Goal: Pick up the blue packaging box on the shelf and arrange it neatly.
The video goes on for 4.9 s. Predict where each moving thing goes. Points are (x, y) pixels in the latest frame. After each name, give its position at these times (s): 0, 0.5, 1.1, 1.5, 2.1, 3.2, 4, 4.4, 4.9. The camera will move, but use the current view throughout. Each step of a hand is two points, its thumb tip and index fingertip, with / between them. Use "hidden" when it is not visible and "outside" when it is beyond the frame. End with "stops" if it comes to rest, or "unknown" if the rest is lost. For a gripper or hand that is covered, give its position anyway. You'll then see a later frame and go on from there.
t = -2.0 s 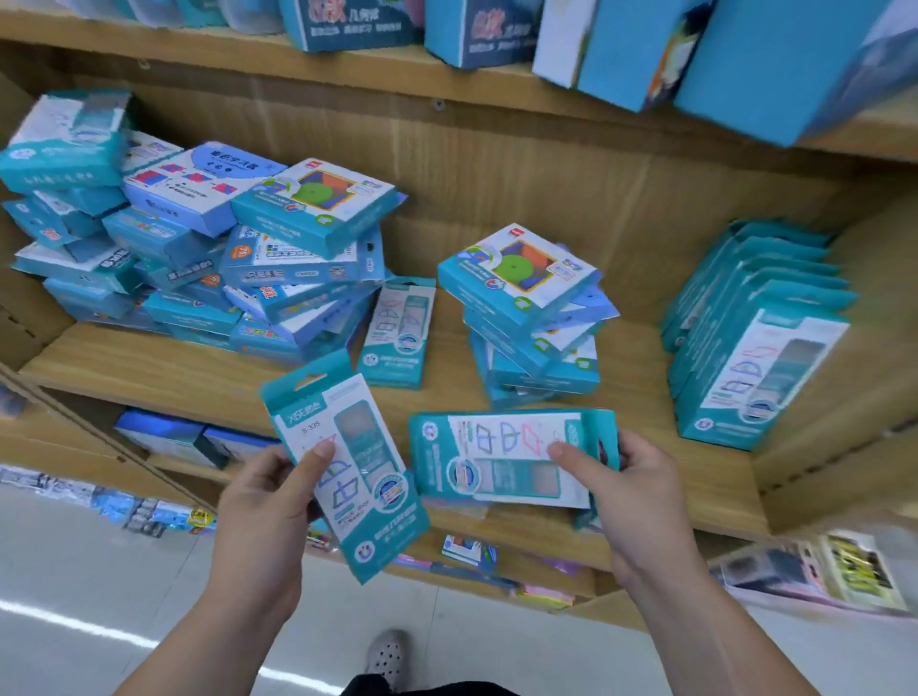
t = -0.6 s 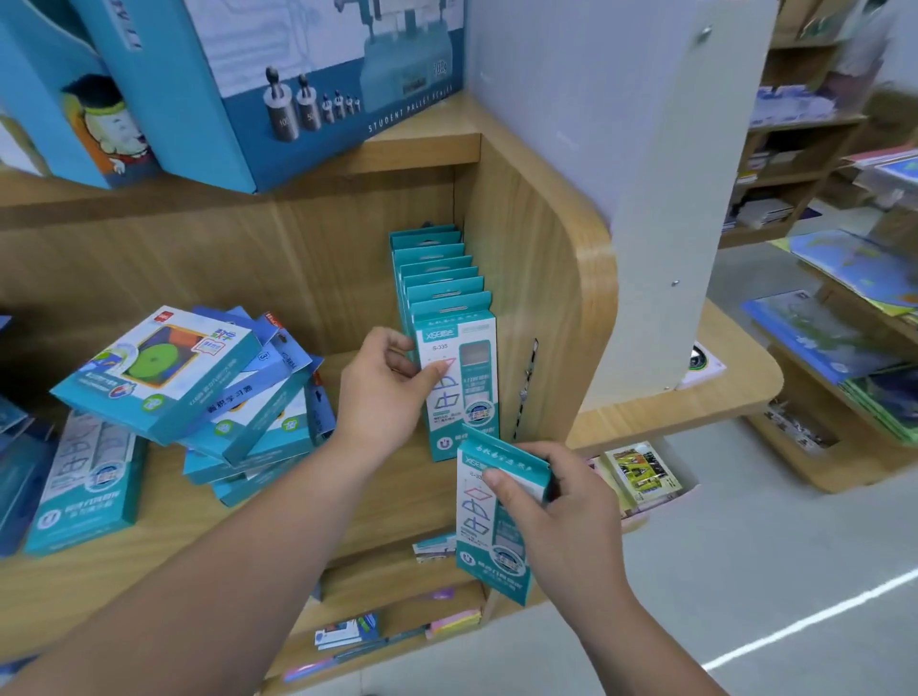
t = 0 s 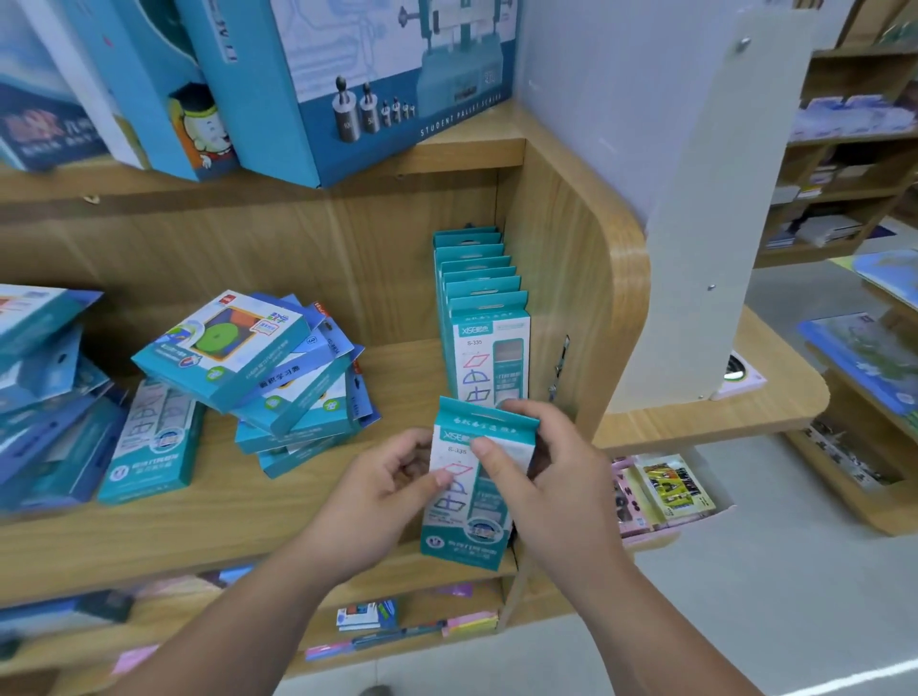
tall teal geometry kit box: (473, 485) (475, 400) (494, 399) stops
tall teal geometry kit box: (153, 438) (153, 438) (153, 438) (153, 438) (153, 438) (159, 423) (81, 562) (11, 562) outside
math kit box with green disc: (221, 344) (221, 344) (221, 344) (221, 344) (213, 342) (177, 334) stops
blue and white area-learning box: (298, 363) (298, 363) (298, 363) (298, 363) (300, 344) (236, 363) stops
left hand: (444, 471)/(453, 446) (456, 387)/(452, 369) (454, 396)/(430, 374) (233, 416)/(202, 398) (162, 401)/(155, 349) (177, 470)/(170, 446) (28, 651)/(17, 583) outside outside
right hand: (478, 438)/(498, 407) (572, 428)/(577, 424) (527, 442)/(534, 438) (354, 443)/(362, 425) (257, 359)/(330, 326) (248, 404)/(297, 347) (115, 501)/(110, 530) (24, 508)/(26, 493) outside

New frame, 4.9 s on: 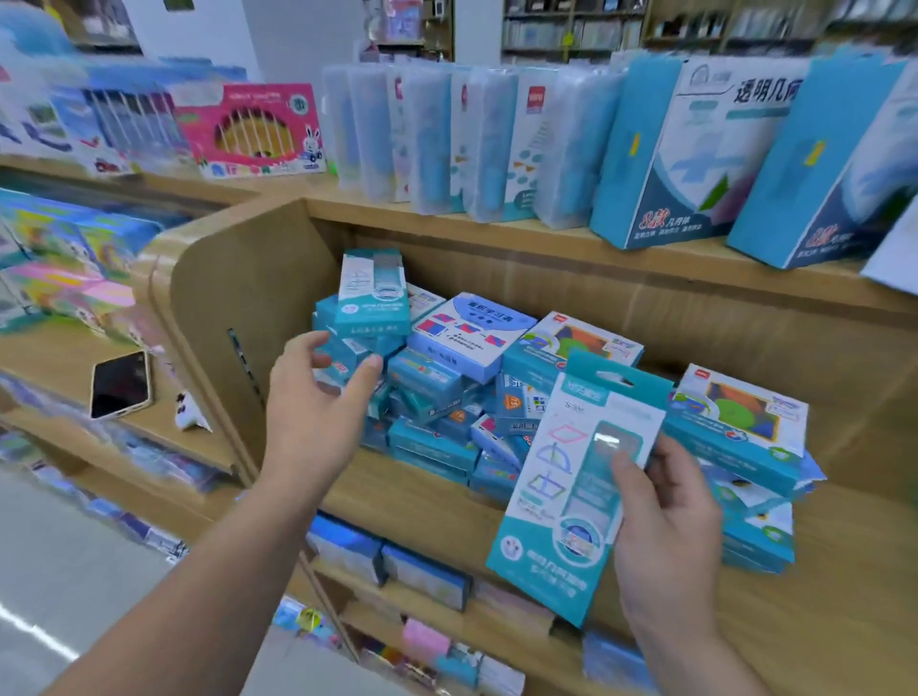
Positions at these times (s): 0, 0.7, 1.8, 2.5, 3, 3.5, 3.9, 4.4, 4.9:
tall teal geometry kit box: (578, 485) (540, 508) outside outside outside outside outside outside outside
tall teal geometry kit box: (373, 291) (365, 297) outside outside outside outside hidden hidden hidden
left hand: (372, 355)/(329, 331) (340, 330)/(331, 313) outside/(834, 694) outside outside outside outside outside outside
right hand: (614, 453)/(617, 432) (567, 472)/(567, 450) outside outside outside outside outside outside outside

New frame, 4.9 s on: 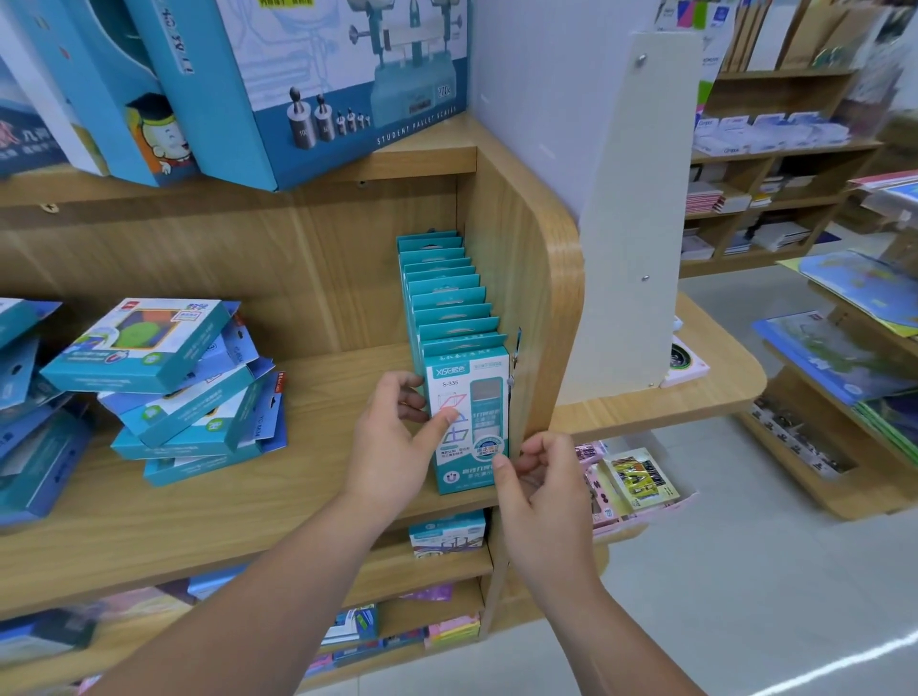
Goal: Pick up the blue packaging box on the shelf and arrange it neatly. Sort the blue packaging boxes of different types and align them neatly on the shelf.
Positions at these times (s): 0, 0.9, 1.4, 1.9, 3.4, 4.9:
tall teal geometry kit box: (469, 422) (504, 424) stops
math kit box with green disc: (139, 342) (139, 342) (125, 331) (155, 333) (145, 331) (281, 332)
math kit box with green disc: outside outside outside outside outside (72, 411)
left hand: (452, 409)/(424, 383) outside outside outside outside (57, 478)/(7, 361)
right hand: (497, 455)/(518, 452) (156, 487)/(165, 467) (103, 337)/(139, 323) (130, 341)/(172, 346) (180, 347)/(183, 348) (306, 365)/(326, 355)

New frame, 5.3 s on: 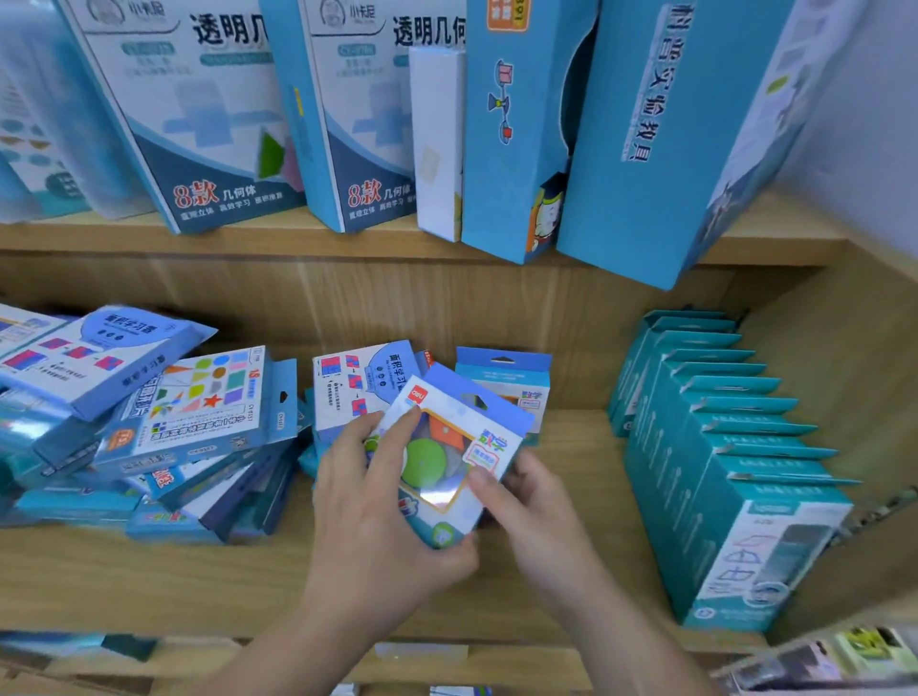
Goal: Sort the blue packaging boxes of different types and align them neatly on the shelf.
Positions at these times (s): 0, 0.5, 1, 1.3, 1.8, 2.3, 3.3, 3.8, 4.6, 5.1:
math kit box with green disc: (442, 456) (517, 444) (506, 404) stops
blue and white area-learning box: (366, 382) (366, 382) (366, 382) (389, 391) (414, 393) (493, 432) (496, 561) (414, 571) stops
blue and white area-learning box: (103, 356) (103, 356) (103, 356) (103, 356) (103, 356) (103, 356) (103, 356) (103, 356) (107, 336) (338, 513)
left hand: (467, 541)/(418, 416) (410, 476)/(370, 407) (396, 497)/(373, 437) (402, 450)/(390, 406) (427, 439)/(386, 351) (466, 492)/(414, 399) (396, 522)/(376, 452) (156, 411)/(98, 373) (107, 388)/(83, 292) (247, 518)/(245, 416)
right hand: (469, 470)/(467, 454) (538, 445)/(545, 428) (525, 403)/(539, 390) (521, 406)/(541, 396) (516, 421)/(518, 429) (543, 430)/(535, 421) (517, 502)/(528, 488) (467, 446)/(470, 436) (276, 426)/(298, 418) (443, 494)/(438, 480)

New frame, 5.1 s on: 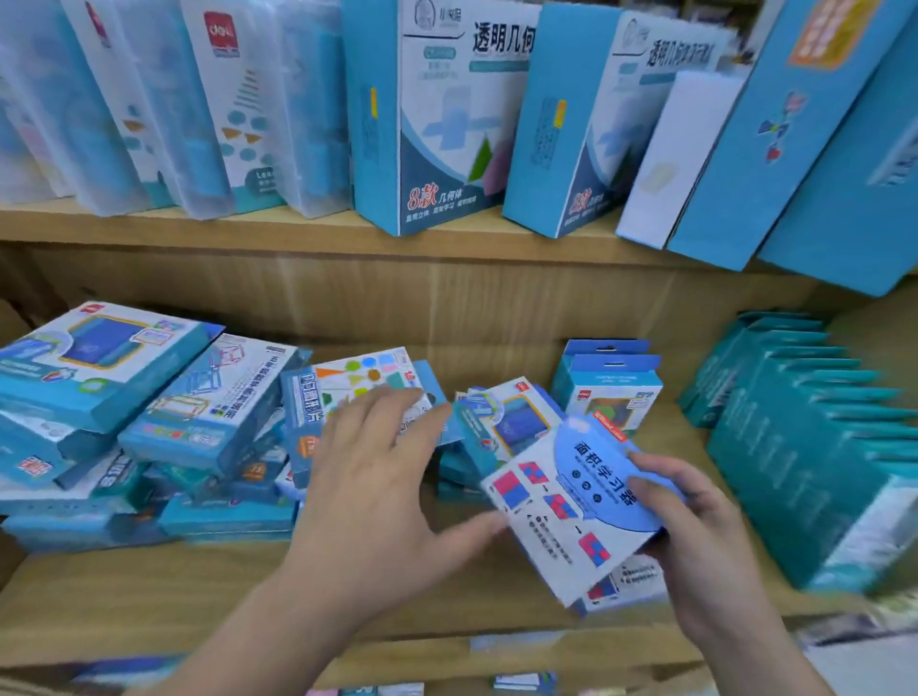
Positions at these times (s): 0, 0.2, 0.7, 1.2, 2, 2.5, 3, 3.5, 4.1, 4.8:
blue and white area-learning box: (577, 505) (654, 535) (610, 549) stops
math kit box with blue rods: (509, 423) (509, 423) (509, 423) (522, 431) (463, 594) (447, 582) stops
box printed with colorful shapes: (361, 385) (361, 385) (361, 385) (381, 397) (383, 399) (390, 428) (391, 423) (327, 489) (218, 640) (250, 601)
left hand: (500, 514)/(442, 417) (429, 468)/(378, 408) (402, 460)/(369, 411) (399, 454)/(366, 402) (399, 458)/(336, 339) (399, 503)/(351, 381) (391, 505)/(352, 388) (321, 610)/(276, 451) outside/(187, 607) (221, 683)/(239, 575)
right hand: (629, 484)/(626, 471) (702, 522)/(702, 521) (634, 490)/(642, 477) (550, 422)/(572, 400) (500, 581)/(509, 562) (488, 582)/(502, 585) (483, 576)/(494, 547) (455, 511)/(444, 512) (357, 524)/(358, 520) (461, 468)/(470, 467)

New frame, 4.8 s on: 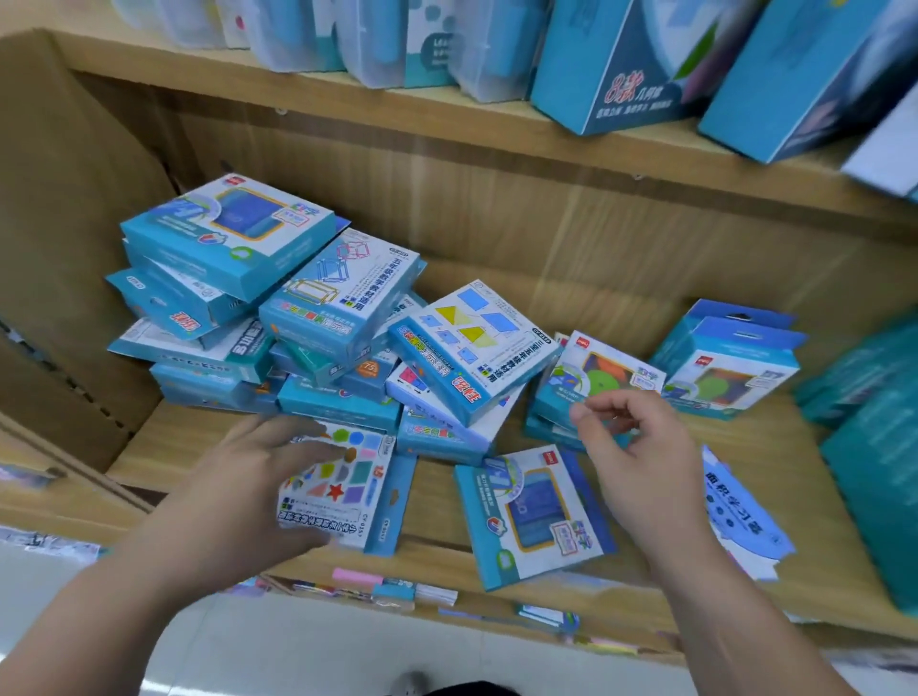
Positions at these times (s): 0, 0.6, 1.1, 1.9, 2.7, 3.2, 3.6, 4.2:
blue and white area-learning box: (737, 514) (737, 514) (737, 514) (737, 514) (726, 520) (729, 513) (759, 523) (811, 531)
box printed with colorful shapes: (341, 485) (301, 473) stops
math kit box with green disc: (602, 380) (604, 391) (754, 357) (751, 396) (789, 401) stops
blue and white area-learning box: hidden hidden (652, 384) (614, 389) (627, 390) (716, 424) (727, 473) (732, 491)
left hand: (325, 547)/(346, 460) (557, 393)/(524, 352) (644, 386)/(620, 362) (597, 438)/(600, 398) (629, 437)/(612, 343) (747, 474)/(693, 389) (795, 482)/(686, 432) (722, 477)/(699, 426)
right hand: (575, 409)/(585, 410) (608, 401)/(633, 404) (779, 380)/(785, 368) (763, 410)/(761, 404) (734, 526)/(753, 475) (746, 498)/(757, 463) (784, 495)/(792, 467) (783, 470)/(754, 453)

